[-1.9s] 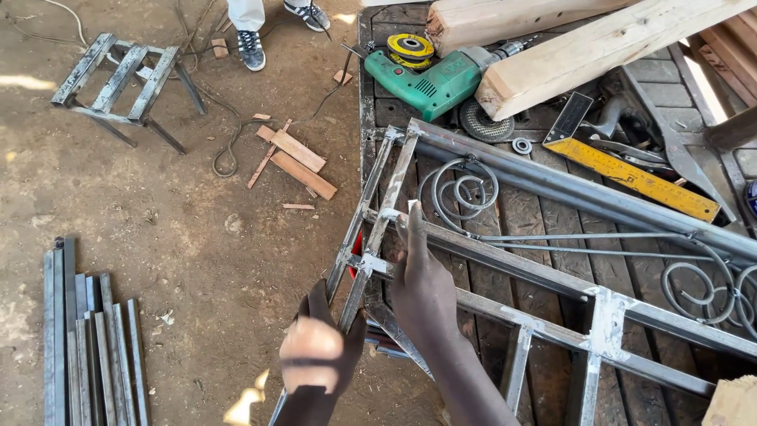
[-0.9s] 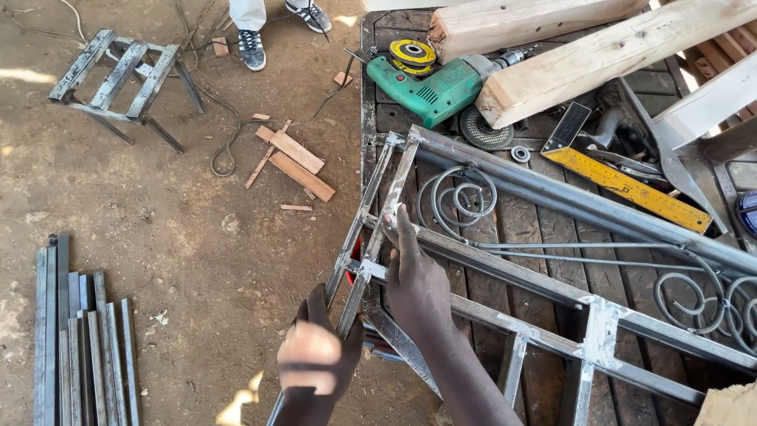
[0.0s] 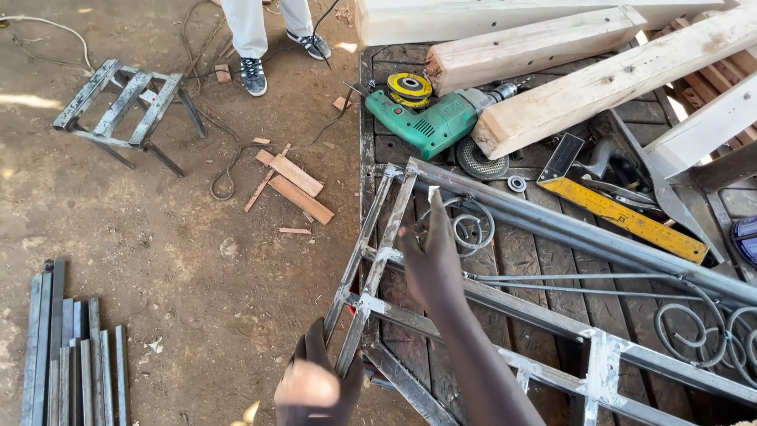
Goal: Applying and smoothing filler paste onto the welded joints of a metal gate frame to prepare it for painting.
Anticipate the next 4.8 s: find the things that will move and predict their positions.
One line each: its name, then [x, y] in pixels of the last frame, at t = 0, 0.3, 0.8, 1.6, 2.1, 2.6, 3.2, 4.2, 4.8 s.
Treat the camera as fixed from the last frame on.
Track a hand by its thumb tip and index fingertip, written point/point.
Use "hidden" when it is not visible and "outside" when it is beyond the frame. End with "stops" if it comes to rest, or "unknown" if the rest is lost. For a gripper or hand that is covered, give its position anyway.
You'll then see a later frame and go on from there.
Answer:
right hand: [402, 232]/[441, 195] [391, 201]/[420, 177] [386, 195]/[404, 187] [387, 207]/[409, 164] [441, 187]/[406, 164] [458, 194]/[415, 176] [396, 207]/[421, 159] [346, 241]/[347, 192] [405, 195]/[426, 153]

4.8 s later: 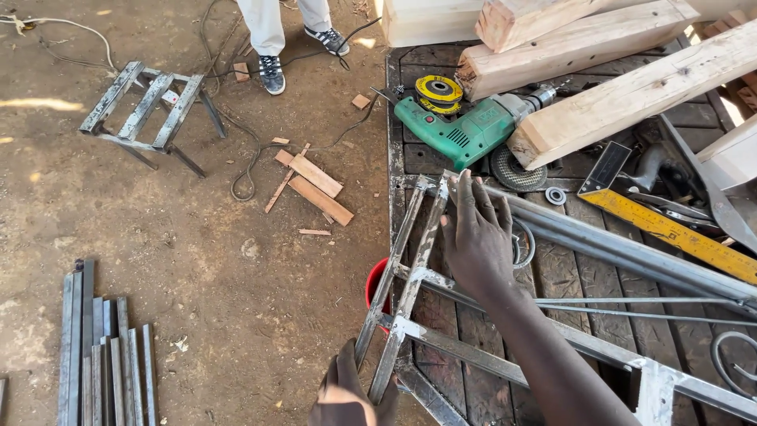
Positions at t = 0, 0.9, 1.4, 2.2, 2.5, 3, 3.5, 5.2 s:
left hand: [395, 383]/[347, 338] [396, 381]/[346, 337] [395, 384]/[346, 340] [397, 386]/[351, 347] [400, 394]/[362, 360] [399, 395]/[357, 370] [396, 394]/[354, 357] outside
right hand: [443, 216]/[466, 172] [433, 228]/[470, 181] [421, 225]/[456, 178] outside outside outside outside unknown

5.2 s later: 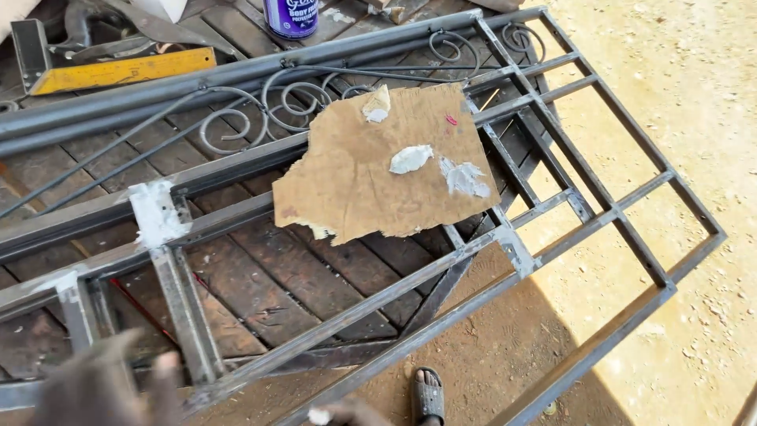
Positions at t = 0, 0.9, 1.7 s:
left hand: [211, 332]/[195, 315] [388, 245]/[368, 253] [383, 244]/[369, 252]

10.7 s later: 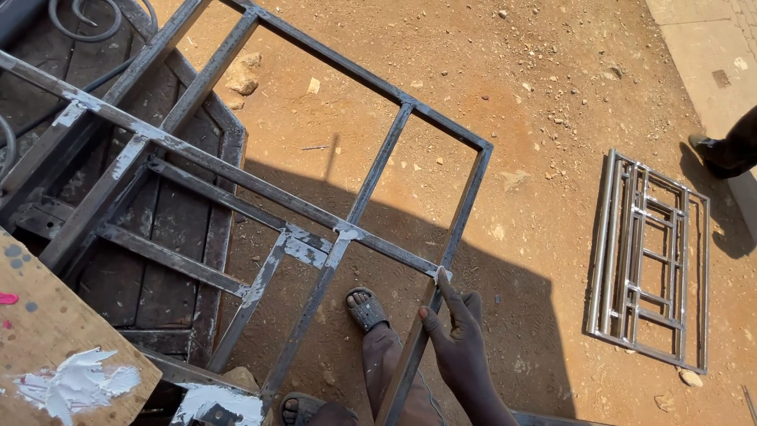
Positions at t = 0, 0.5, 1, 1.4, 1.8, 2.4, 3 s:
right hand: [423, 311]/[442, 271] [428, 312]/[448, 271] [316, 225]/[302, 201] [191, 154]/[179, 145] [94, 119]/[53, 74] [127, 117]/[64, 104] [102, 123]/[43, 96]

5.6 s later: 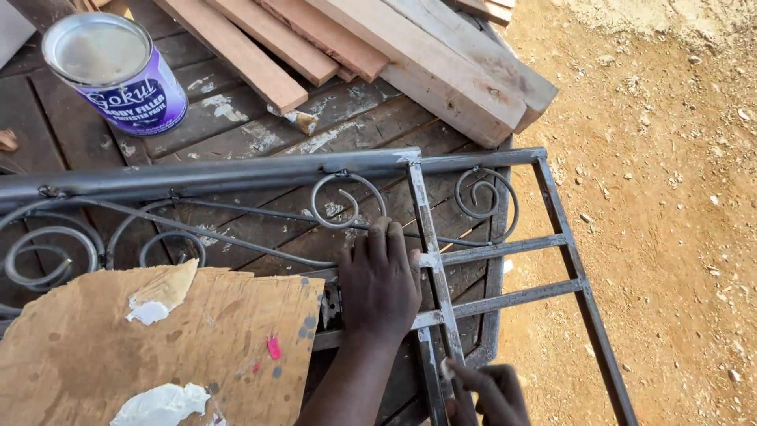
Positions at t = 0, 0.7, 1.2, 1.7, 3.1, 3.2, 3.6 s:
right hand: [461, 384]/[461, 339] [392, 189]/[427, 154] [399, 192]/[403, 169] [419, 176]/[428, 161] [420, 185]/[444, 155] [421, 186]/[452, 154] [411, 189]/[450, 152]

